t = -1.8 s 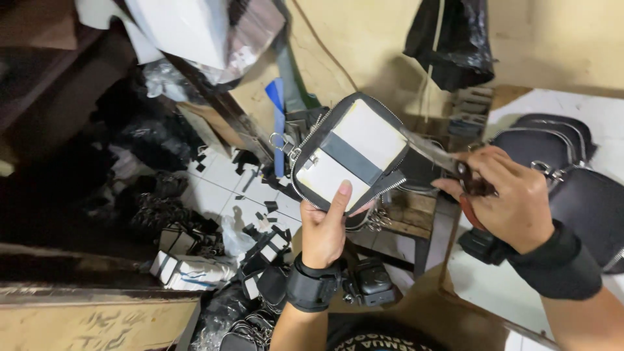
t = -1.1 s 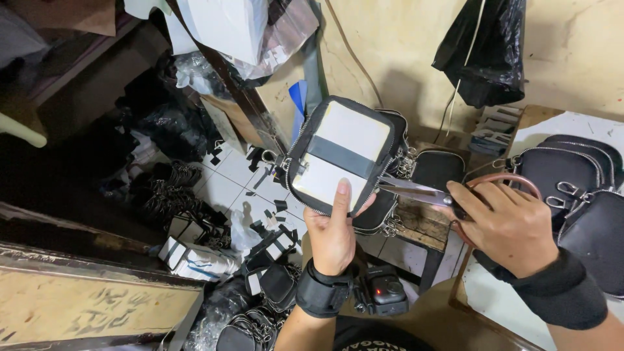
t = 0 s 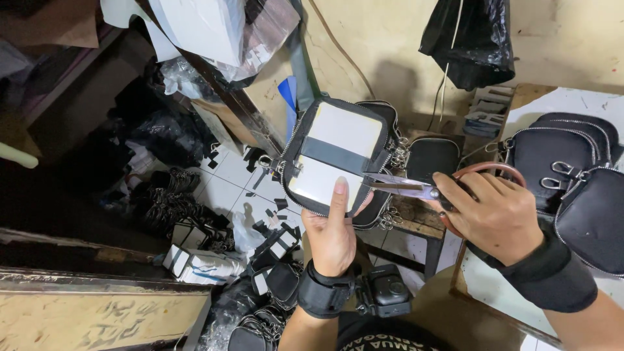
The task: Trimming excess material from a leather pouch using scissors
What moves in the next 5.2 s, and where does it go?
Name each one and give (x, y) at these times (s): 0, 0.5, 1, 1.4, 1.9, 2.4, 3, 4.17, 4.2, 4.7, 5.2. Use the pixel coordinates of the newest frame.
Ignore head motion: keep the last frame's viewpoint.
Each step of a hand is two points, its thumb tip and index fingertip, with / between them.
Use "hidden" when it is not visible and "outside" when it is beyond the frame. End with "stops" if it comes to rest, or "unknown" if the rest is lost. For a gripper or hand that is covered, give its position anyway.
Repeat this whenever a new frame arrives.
large scissors with reddish-brown handles: (433, 192) (456, 176) (452, 177) (455, 176) (464, 176) (465, 182) (459, 185) (463, 188) (463, 188) (471, 181) (448, 182)
black zippered pouch with white lining: (334, 157) (344, 162) (382, 184) (389, 188) (390, 201) (386, 214) (381, 216) (384, 218) (384, 218) (381, 204) (389, 202)
left hand: (340, 188)/(336, 169) (349, 197)/(345, 180) (375, 219)/(366, 197) (382, 223)/(373, 201) (375, 233)/(370, 205) (364, 240)/(359, 201) (355, 241)/(355, 201) (359, 242)/(361, 209) (359, 242)/(361, 208) (364, 228)/(362, 197) (376, 220)/(373, 195)
right hand: (441, 193)/(443, 172) (444, 186)/(466, 167) (447, 181)/(465, 166) (471, 182)/(466, 157) (487, 175)/(475, 153) (489, 182)/(472, 157) (480, 188)/(466, 167) (490, 187)/(471, 165) (490, 187)/(470, 165) (481, 182)/(480, 172) (444, 196)/(456, 170)

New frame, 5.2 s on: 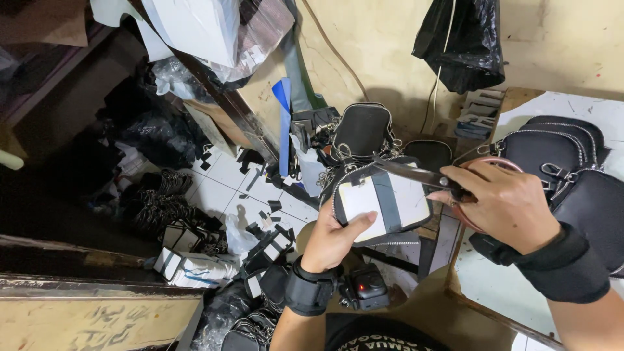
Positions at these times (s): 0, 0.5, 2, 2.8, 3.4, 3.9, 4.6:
large scissors with reddish-brown handles: (442, 181) (446, 187) (442, 186) (441, 192) stops
black zippered pouch with white lining: (384, 201) (385, 205) (387, 209) (330, 171) stops
left hand: (371, 219)/(368, 194) (369, 222)/(367, 199) (368, 228)/(369, 203) (327, 201)/(313, 180) stops
right hand: (438, 195)/(450, 170) (461, 188)/(452, 173) (460, 195)/(453, 180) (461, 198)/(447, 172) (453, 192)/(443, 176) (454, 196)/(442, 174) (456, 191)/(443, 176)

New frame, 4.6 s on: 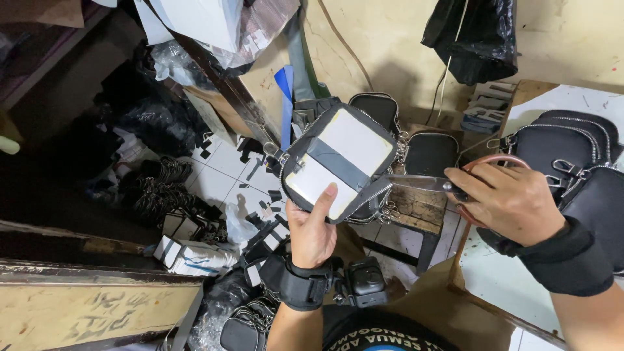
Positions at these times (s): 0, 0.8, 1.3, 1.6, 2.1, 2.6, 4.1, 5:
large scissors with reddish-brown handles: (446, 185) (442, 193) (468, 171) (503, 155) (528, 141) outside (552, 134) (471, 166)
black zippered pouch with white lining: (338, 164) (343, 168) (319, 165) (344, 171) (346, 178) (334, 174) stops
black zippered pouch with white lining: (597, 210) (597, 210) (597, 210) hidden hidden hidden (462, 118) (407, 179)
left hand: (329, 192)/(319, 173) (333, 197)/(324, 175) (316, 184)/(306, 169) (320, 209)/(346, 165) (333, 194)/(354, 173) (367, 215)/(392, 177) (386, 138)/(372, 122) (367, 187)/(375, 174)
right hand: (462, 186)/(451, 171) (449, 191)/(448, 179) (466, 178)/(479, 159) (493, 161)/(516, 149) (523, 145)/(546, 132) (597, 121)/outside (522, 146)/(550, 129) (473, 177)/(474, 154)

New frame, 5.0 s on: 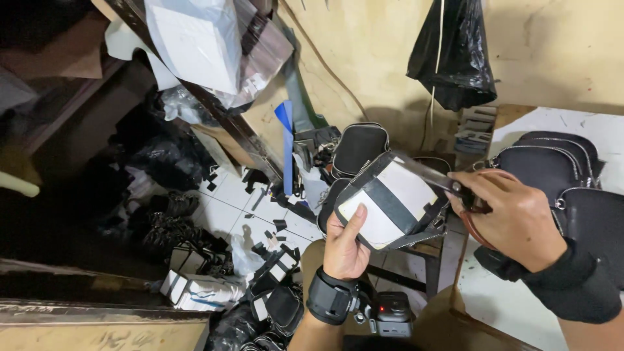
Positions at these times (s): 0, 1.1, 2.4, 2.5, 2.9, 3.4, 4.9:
large scissors with reddish-brown handles: (455, 186) (437, 196) (446, 190) (450, 188) (430, 203) (429, 201) (424, 202)
black zippered pouch with white lining: (387, 203) (384, 209) (386, 209) (380, 207) (369, 206) (376, 207) (380, 210)
right hand: (459, 196)/(456, 175) (450, 203)/(440, 182) (456, 202)/(451, 180) (462, 201)/(456, 179) (444, 210)/(434, 189) stops

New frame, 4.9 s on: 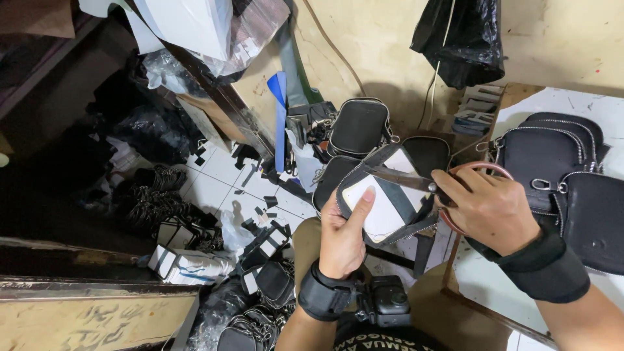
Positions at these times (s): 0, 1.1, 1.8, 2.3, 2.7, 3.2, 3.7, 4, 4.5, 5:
large scissors with reddish-brown handles: (430, 186) (429, 194) (426, 195) (425, 196) (435, 193) (435, 193) (434, 191) (434, 189) (431, 190) (455, 178)
black zippered pouch with white lining: (388, 194) (324, 168) (328, 168) (331, 169) (326, 169) (323, 171) (323, 170) (326, 171) (331, 173) (337, 171)
left hand: (367, 196)/(369, 182) (299, 180)/(306, 167) (301, 180)/(308, 168) (306, 180)/(313, 168) (297, 182)/(303, 170) (297, 195)/(302, 177) (296, 199)/(301, 178) (298, 199)/(304, 178) (304, 198)/(309, 180) (312, 199)/(314, 181)
right hand: (447, 193)/(439, 171) (445, 199)/(434, 177) (441, 199)/(432, 177) (440, 198)/(432, 180) (445, 190)/(440, 178) (442, 194)/(440, 179) (448, 192)/(443, 171) (443, 191)/(444, 172) (440, 189)/(442, 181) (439, 183)/(458, 170)

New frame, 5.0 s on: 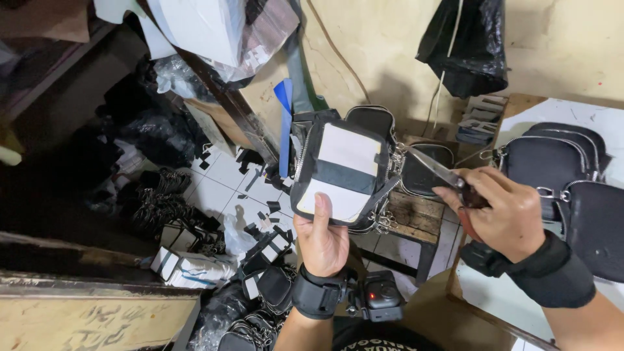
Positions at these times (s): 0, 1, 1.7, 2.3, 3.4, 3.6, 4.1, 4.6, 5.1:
large scissors with reddish-brown handles: (459, 183) (497, 161) (466, 179) (425, 210) (426, 204) (411, 213) (423, 204) (421, 204) (428, 205)
black zippered pouch with white lining: (343, 174) (370, 167) (351, 176) (333, 170) (336, 168) (342, 168) (330, 165) (332, 165) (383, 188)
left hand: (318, 201)/(320, 183) (347, 185)/(352, 174) (318, 183)/(329, 170) (304, 188)/(309, 172) (307, 183)/(316, 168) (302, 183)/(320, 165) (294, 183)/(309, 162) (298, 183)/(312, 164) (346, 187)/(338, 166)
right hand: (443, 188)/(462, 175) (491, 162)/(502, 159) (465, 178)/(473, 170) (433, 210)/(425, 190) (429, 206)/(430, 191) (402, 223)/(413, 201) (435, 207)/(432, 186) (421, 208)/(435, 197) (432, 201)/(422, 185)

